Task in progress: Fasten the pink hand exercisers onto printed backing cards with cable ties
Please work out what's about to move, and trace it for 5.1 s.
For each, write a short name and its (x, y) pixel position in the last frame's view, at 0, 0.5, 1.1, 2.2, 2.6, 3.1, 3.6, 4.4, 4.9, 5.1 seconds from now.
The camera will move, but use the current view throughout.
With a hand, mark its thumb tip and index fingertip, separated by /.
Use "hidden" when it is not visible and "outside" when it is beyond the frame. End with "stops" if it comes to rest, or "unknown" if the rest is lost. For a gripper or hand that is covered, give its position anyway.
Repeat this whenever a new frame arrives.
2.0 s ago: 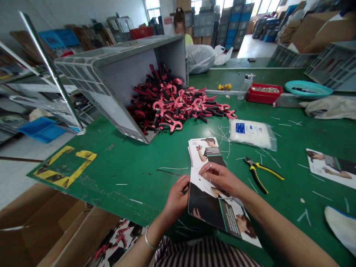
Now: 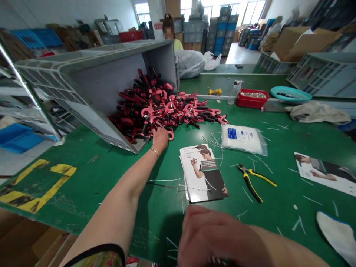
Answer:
pink and black hand exerciser: (165, 133) (200, 163) (203, 174) (204, 173) (204, 173) (200, 169) (200, 170) (203, 172) stops
printed backing card: (204, 180) (204, 180) (204, 180) (204, 180) (204, 180) (200, 174) (199, 173) (200, 175) stops
left hand: (166, 135)/(166, 132) (196, 158)/(196, 163) (198, 165)/(202, 163) (204, 167)/(206, 167) (204, 169)/(205, 172) (212, 190)/(211, 187) (195, 190)/(192, 189) (197, 189)/(199, 188) (199, 190)/(200, 191) (199, 190)/(197, 190)

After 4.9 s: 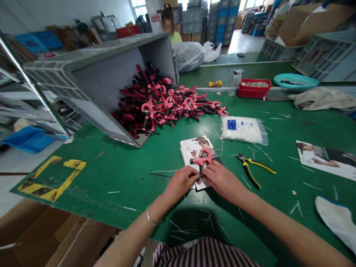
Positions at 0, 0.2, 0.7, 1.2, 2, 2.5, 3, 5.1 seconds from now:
pink and black hand exerciser: (202, 161) (202, 160) (202, 161) (201, 156) (198, 164) (207, 170) (210, 172) hidden
printed backing card: (201, 164) (201, 164) (201, 164) (199, 162) (197, 172) (205, 163) (211, 162) hidden
yellow and black cutting pliers: (252, 167) (252, 167) (252, 167) (252, 167) (252, 166) (236, 193) (234, 187) (268, 174)
left hand: (198, 177)/(200, 178) (198, 177)/(197, 177) (199, 175)/(198, 179) (199, 174)/(197, 164) (188, 167)/(189, 167) (200, 176)/(197, 164) (203, 179)/(202, 168) unknown
right hand: (203, 177)/(200, 178) (203, 176)/(202, 178) (201, 176)/(202, 176) (199, 169)/(200, 169) (250, 173)/(255, 165) (238, 199)/(228, 195) (230, 192)/(227, 194) (218, 148)/(218, 148)

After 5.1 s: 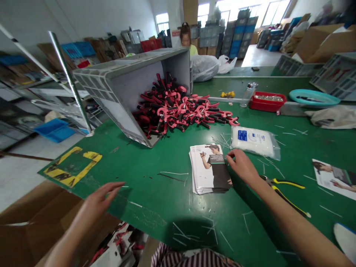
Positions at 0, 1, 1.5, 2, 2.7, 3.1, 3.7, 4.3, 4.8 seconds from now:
printed backing card: (211, 167) (207, 161) (189, 174) (190, 174) stops
white cable tie: (224, 156) (235, 178) (198, 164) (200, 165) (200, 168) (199, 168) (196, 173) (195, 172) (192, 174)
right hand: (228, 156)/(228, 156) (227, 180)/(224, 175) (197, 164)/(197, 165) (196, 165)/(195, 164) (197, 170)/(194, 171) (197, 171)/(194, 170) (195, 174)/(194, 171) (193, 173)/(194, 173) (191, 174)/(193, 175)

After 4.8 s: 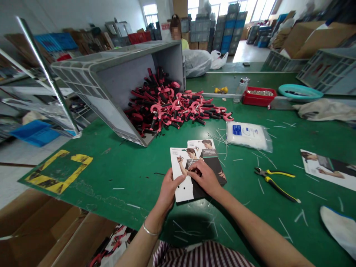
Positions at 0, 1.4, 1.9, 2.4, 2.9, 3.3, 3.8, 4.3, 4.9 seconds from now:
printed backing card: (189, 174) (198, 169) (215, 179) (206, 171) (204, 175) (212, 186) (212, 196) (204, 197) (206, 199)
white cable tie: hidden (232, 157) (228, 158) (208, 154) (205, 155) (209, 156) (202, 167) (199, 176) (196, 183)
left hand: (186, 175)/(182, 166) (184, 168)/(182, 165) (201, 161)/(201, 161) (193, 154)/(194, 154) (192, 155)/(193, 155) (190, 172)/(190, 171) (183, 185)/(188, 184) (192, 183)/(196, 184) (192, 186)/(196, 188)
right hand: (189, 172)/(191, 173) (238, 159)/(239, 159) (224, 156)/(224, 155) (208, 152)/(208, 151) (197, 157)/(197, 157) (200, 163)/(202, 163) (196, 170)/(197, 170) (196, 177)/(195, 176) (194, 185)/(194, 179)

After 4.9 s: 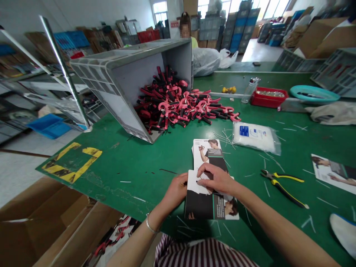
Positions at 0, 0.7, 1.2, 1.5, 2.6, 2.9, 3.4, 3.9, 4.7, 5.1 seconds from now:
pink and black hand exerciser: hidden hidden hidden hidden (213, 146) (209, 158) (208, 160) (208, 163) stops
printed backing card: (210, 197) (213, 200) (213, 202) (207, 172) (211, 169) stops
white cable tie: (202, 180) (202, 182) (202, 177) (203, 173) (218, 176) stops
left hand: (197, 184)/(201, 185) (196, 186)/(199, 184) (195, 175)/(194, 180) (187, 164)/(188, 168) (198, 156)/(195, 144) (197, 161)/(199, 157) (200, 152)/(204, 152) (208, 153)/(211, 152) (210, 160)/(212, 160) (209, 162)/(212, 163)
right hand: (199, 182)/(199, 177) (199, 185)/(199, 179) (200, 182)/(201, 181) (224, 149)/(220, 148) (234, 156)/(231, 160) (227, 163)/(224, 173) (219, 169)/(217, 164) (213, 168)/(211, 169) (211, 165)/(208, 167) (212, 163)/(209, 165)

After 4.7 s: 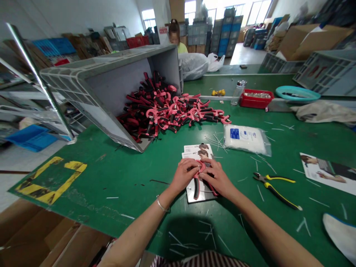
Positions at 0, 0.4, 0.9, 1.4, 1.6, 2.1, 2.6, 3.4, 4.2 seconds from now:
white cable tie: (206, 192) (206, 192) (203, 194) (201, 196) (197, 196) (197, 192) stops
left hand: (200, 168)/(202, 168) (199, 171)/(202, 171) (208, 193)/(210, 194) (194, 195)/(191, 196) (190, 194)/(192, 195) (193, 190)/(194, 190) (195, 192)/(196, 191) (196, 195)/(195, 197) (195, 193)/(197, 194)
right hand: (201, 174)/(199, 176) (203, 171)/(200, 174) (202, 171)/(200, 167) (204, 199)/(201, 196) (203, 195)/(200, 196) (204, 191)/(201, 192) stops

